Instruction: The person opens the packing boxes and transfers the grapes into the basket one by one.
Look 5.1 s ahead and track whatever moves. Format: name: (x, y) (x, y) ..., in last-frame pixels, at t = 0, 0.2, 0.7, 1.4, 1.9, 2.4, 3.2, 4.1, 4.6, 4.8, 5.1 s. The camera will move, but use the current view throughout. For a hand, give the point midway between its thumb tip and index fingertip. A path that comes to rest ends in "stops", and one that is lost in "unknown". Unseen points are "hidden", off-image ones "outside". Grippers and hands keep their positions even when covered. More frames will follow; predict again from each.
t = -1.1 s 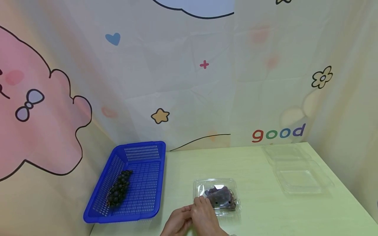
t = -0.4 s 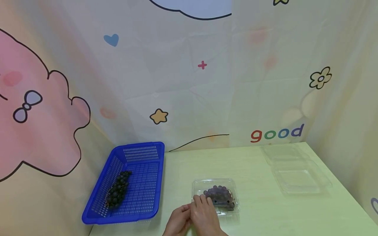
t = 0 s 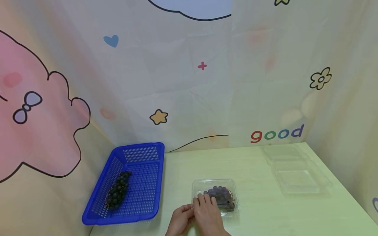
right hand: (197, 200) (199, 200) (206, 198) (219, 198) (225, 197) (227, 198) (232, 198) (234, 191) (235, 181) (234, 175) (233, 169)

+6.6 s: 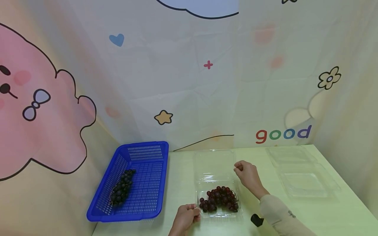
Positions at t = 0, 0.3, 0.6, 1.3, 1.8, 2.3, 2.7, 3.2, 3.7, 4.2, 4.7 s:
right hand: (234, 165) (234, 167) (234, 168) (234, 173) (234, 171) (236, 175) (237, 178) (238, 183) (238, 188) (239, 190) (239, 192)

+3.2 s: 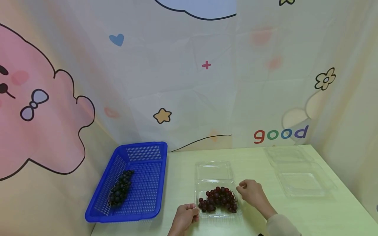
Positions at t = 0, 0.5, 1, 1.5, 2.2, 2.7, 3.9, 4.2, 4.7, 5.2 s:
left hand: (200, 202) (200, 202) (200, 201) (200, 201) (201, 196) (216, 190) (233, 195) stops
right hand: (237, 182) (236, 187) (237, 189) (237, 191) stops

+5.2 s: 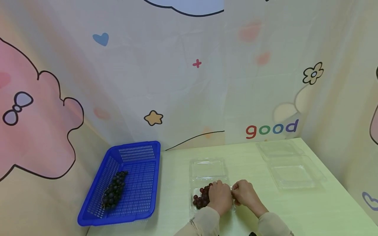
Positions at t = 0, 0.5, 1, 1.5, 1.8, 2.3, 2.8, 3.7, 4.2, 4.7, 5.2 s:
bunch of red grapes: (207, 197) (207, 198) (208, 199) (211, 198) (214, 197) (211, 196) (209, 195) (208, 192) (206, 188) (202, 181) (194, 175)
left hand: (228, 191) (227, 189) (226, 186) (221, 183) (218, 182) (213, 178) (209, 174) (208, 168) (206, 163) (200, 156) (192, 149)

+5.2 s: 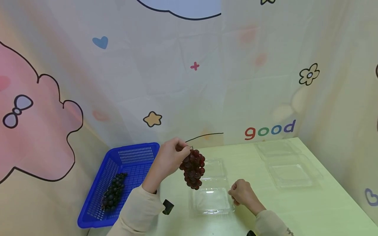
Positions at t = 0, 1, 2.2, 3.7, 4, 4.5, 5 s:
bunch of red grapes: (193, 168) (167, 166) (143, 167) (120, 176) (116, 179) (117, 184) (119, 182)
left hand: (191, 148) (164, 145) (139, 147) (116, 154) (113, 157) (114, 162) (117, 161)

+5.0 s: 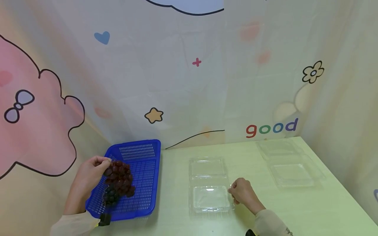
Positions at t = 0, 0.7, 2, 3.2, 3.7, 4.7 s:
bunch of red grapes: (120, 178) (125, 167) (133, 154) (139, 150) (140, 152) (141, 163)
left hand: (118, 157) (123, 148) (131, 139) (136, 140) (136, 143) (135, 153)

